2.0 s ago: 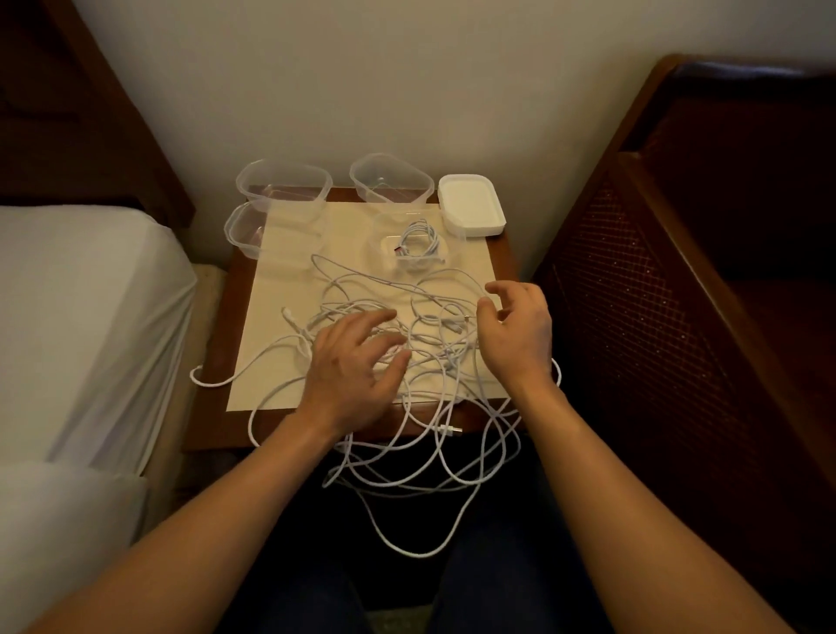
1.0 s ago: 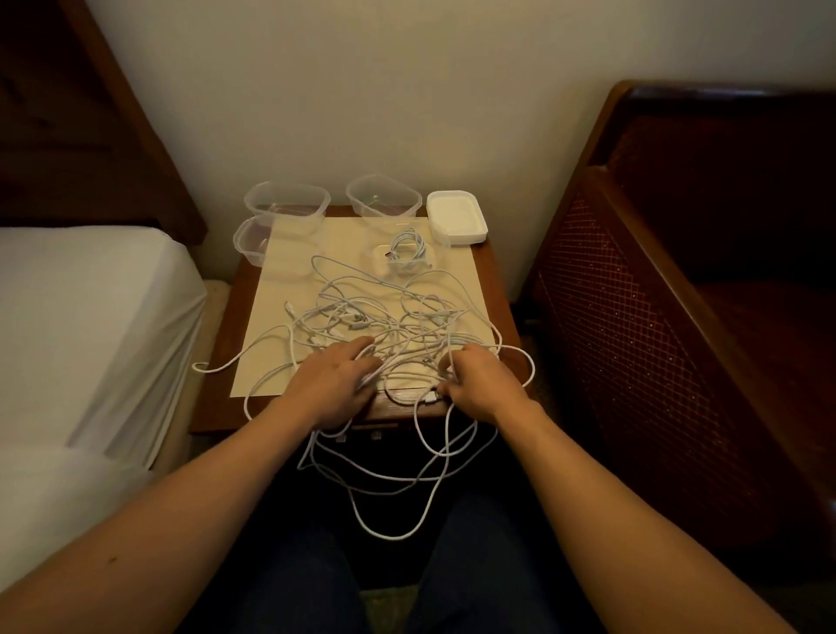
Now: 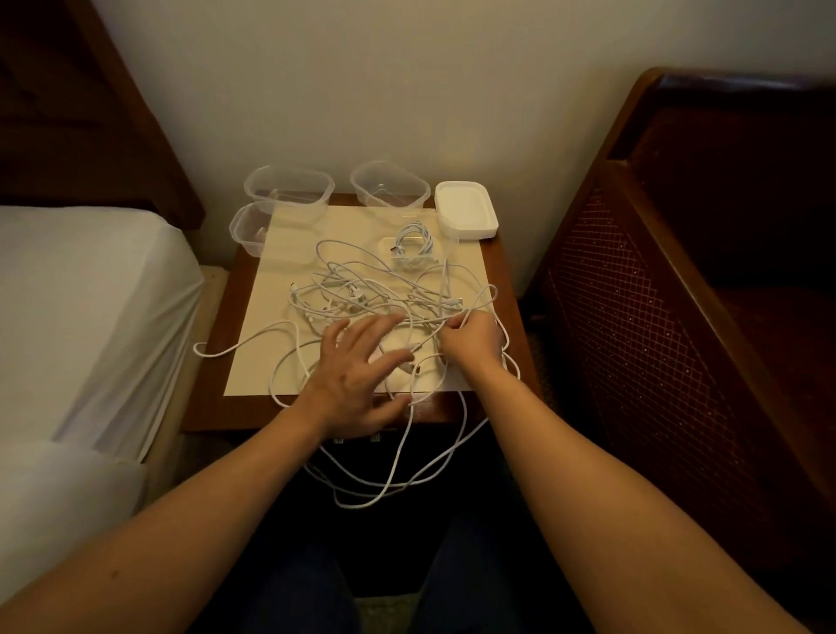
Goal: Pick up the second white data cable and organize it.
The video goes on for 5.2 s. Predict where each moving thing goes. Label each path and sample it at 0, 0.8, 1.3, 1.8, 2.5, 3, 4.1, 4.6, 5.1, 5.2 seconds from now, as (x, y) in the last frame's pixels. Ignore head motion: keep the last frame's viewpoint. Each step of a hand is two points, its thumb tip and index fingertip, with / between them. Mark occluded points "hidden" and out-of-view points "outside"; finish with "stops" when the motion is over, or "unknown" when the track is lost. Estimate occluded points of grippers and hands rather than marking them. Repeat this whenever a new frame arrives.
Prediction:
white data cable: hidden (400, 326) (376, 321) (386, 329) (417, 301) (470, 265) (453, 254) (579, 179) (440, 278) (463, 270)
tangle of white cables: (385, 324) (377, 370) stops
left hand: (410, 399)/(406, 358) (387, 314)/(394, 320) (318, 288)/(336, 283) (343, 306)/(361, 331) (358, 361)/(359, 311) (364, 327)/(361, 318) (383, 364)/(394, 326) (294, 318)/(305, 295) (358, 362)/(404, 343) (351, 377)/(385, 355)
right hand: (451, 334)/(445, 342) (452, 320)/(468, 324) (449, 325)/(486, 308) (417, 337)/(424, 315) (481, 248)/(462, 230) (524, 214)/(503, 205) (478, 216)/(463, 220) (617, 121)/(589, 115) (472, 238)/(445, 241) (494, 232)/(462, 234)

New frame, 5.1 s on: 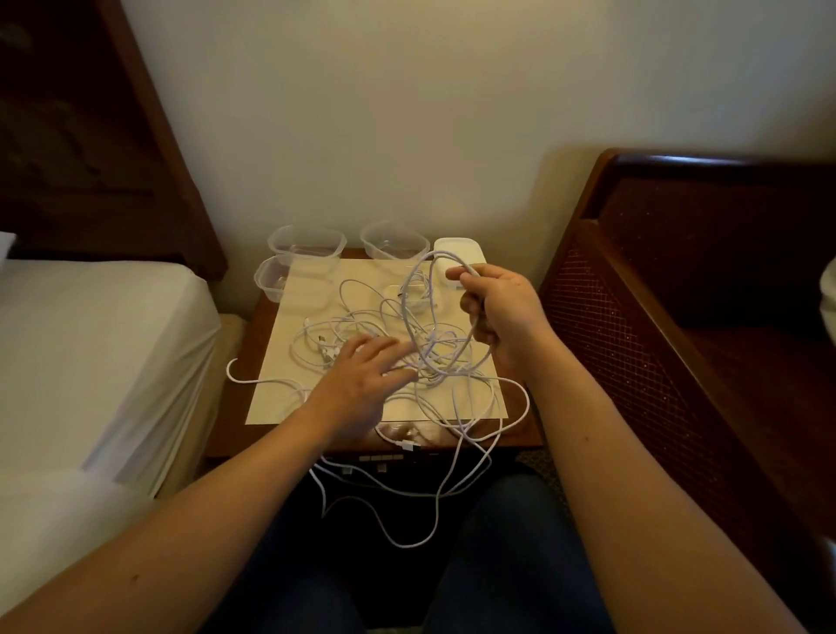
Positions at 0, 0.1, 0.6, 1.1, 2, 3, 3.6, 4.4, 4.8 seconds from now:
white data cable: (441, 311) (460, 304) (595, 224) (445, 335) (433, 383) (487, 391) (471, 365) (471, 346) (493, 352)
left hand: (369, 389)/(410, 372) (362, 404)/(392, 385) (318, 367)/(332, 355) (406, 368)/(427, 370) (403, 373)/(404, 377) (509, 303)/(517, 310) (441, 403)/(451, 395) (447, 377)/(461, 384) (443, 378)/(455, 381)
right hand: (467, 279)/(445, 281) (485, 273)/(459, 275) (610, 209)/(593, 189) (466, 291)/(443, 293) (455, 302)/(460, 330) (442, 310)/(388, 321) (468, 292)/(449, 322) (475, 286)/(444, 286) (500, 292)/(473, 295)

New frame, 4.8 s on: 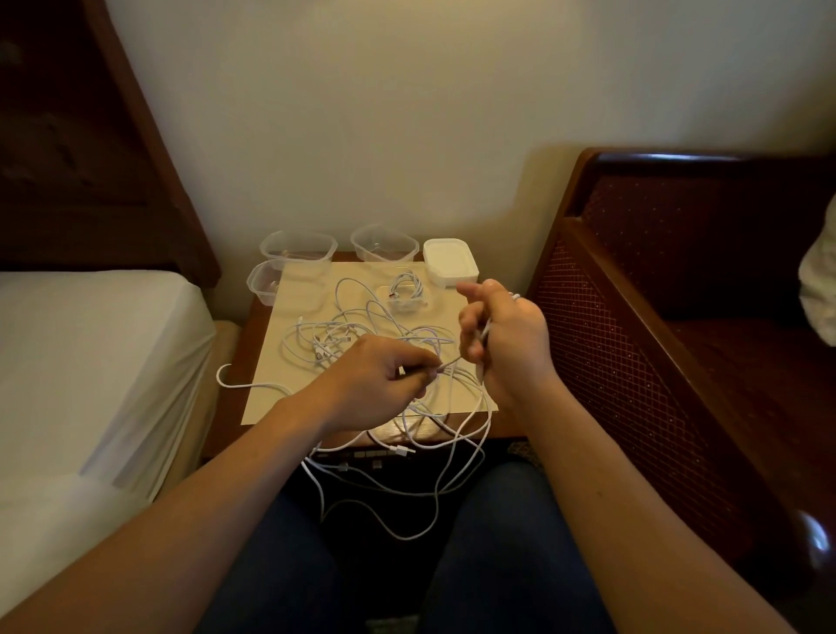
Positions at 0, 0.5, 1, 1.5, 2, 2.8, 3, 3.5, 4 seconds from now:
white data cable: (478, 342) (449, 363) (440, 367) (459, 348) (440, 383) (439, 372) (420, 403) (415, 398) (390, 388)
left hand: (430, 369)/(443, 372) (436, 391)/(439, 384) (407, 335)/(414, 343) (437, 386)/(444, 396) (418, 343)/(420, 355) (406, 387)/(400, 389) (398, 371)/(396, 373) (393, 356)/(398, 374) (372, 340)/(378, 355)
right hand: (482, 284)/(457, 289) (429, 329)/(428, 361) (427, 309)/(394, 339) (438, 308)/(422, 299) (421, 334)/(405, 388) (410, 353)/(422, 393) (410, 345)/(396, 423) (416, 319)/(385, 406) (395, 370)/(387, 384)

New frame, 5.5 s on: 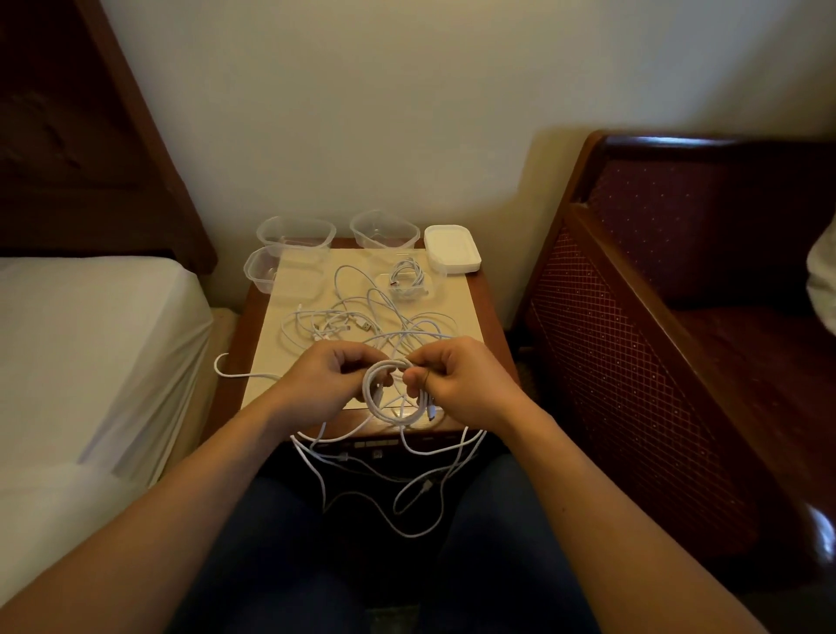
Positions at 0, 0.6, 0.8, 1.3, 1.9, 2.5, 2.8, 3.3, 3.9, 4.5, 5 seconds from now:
left hand: (383, 378)/(395, 372) (382, 378)/(389, 369) (390, 366)/(392, 375) (371, 377)/(393, 378) (370, 394)/(402, 363) (369, 384)/(400, 353) (372, 381)/(405, 355) (386, 368)/(409, 353) (393, 368)/(414, 355) (377, 370)/(397, 369) (360, 366)/(383, 351)
right hand: (409, 371)/(405, 383) (405, 372)/(406, 382) (406, 375)/(411, 387) (411, 385)/(416, 400) (414, 394)/(411, 390) (405, 385)/(416, 375) (406, 388)/(405, 387) (419, 369)/(423, 374) (415, 369)/(426, 377) (425, 415)/(420, 388) (418, 397)/(405, 378)

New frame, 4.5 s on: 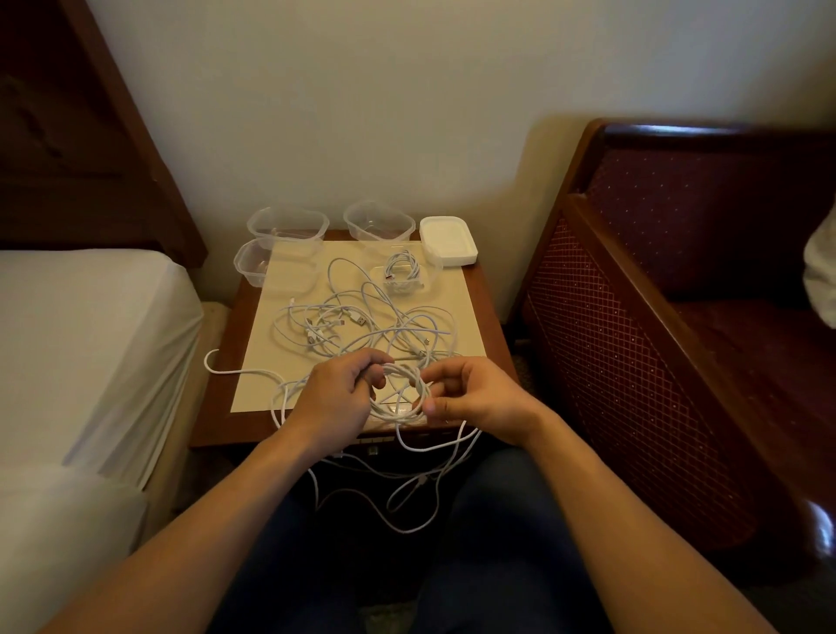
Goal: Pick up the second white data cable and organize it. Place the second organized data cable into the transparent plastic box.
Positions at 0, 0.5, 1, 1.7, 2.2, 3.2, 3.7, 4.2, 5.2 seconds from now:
white data cable: (397, 391) (387, 378) (390, 374) (390, 357) (374, 290) (392, 232) (386, 242) (377, 242) (382, 238)
left hand: (373, 367)/(394, 365) (355, 362)/(379, 347) (365, 356)/(374, 360) (367, 341)/(377, 359) (351, 282)/(366, 299) (371, 319)/(360, 296) (371, 323)/(361, 305) stops
right hand: (423, 413)/(417, 385) (415, 394)/(402, 374) (414, 367)/(406, 364) (408, 355)/(406, 356) (402, 303)/(391, 299) (419, 242)/(417, 240) (411, 247)/(409, 246) (389, 247)/(391, 239) (395, 238)/(400, 239)

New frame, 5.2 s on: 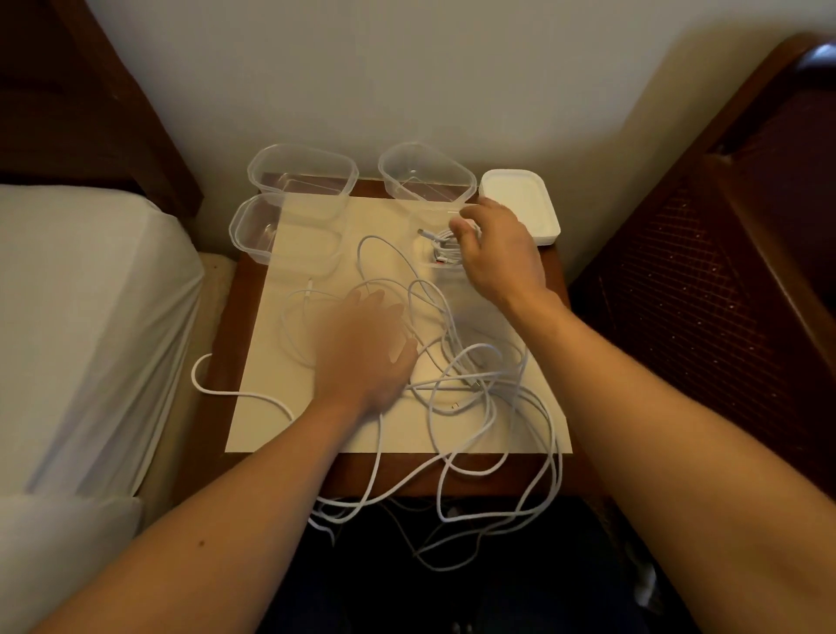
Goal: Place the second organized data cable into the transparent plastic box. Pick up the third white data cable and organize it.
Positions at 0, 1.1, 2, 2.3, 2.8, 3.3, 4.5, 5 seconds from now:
white data cable: (449, 246) (494, 303) stops
white data cable: (516, 451) (532, 496) (549, 431) (563, 360) (553, 419) (554, 388) (497, 449) (585, 438)
left hand: (410, 338)/(397, 310) (468, 505)/(459, 437) (457, 442)/(471, 409) (512, 440)/(509, 429) (479, 432)/(482, 379) (520, 480)/(493, 422) (564, 445)/(564, 465) (443, 496)/(466, 506)
right hand: (455, 219)/(460, 216) (567, 452)/(571, 444) (621, 347)/(601, 331) (686, 261)/(677, 243) (620, 358)/(610, 343) (658, 327)/(659, 323) (525, 392)/(537, 354) (806, 325)/(717, 334)

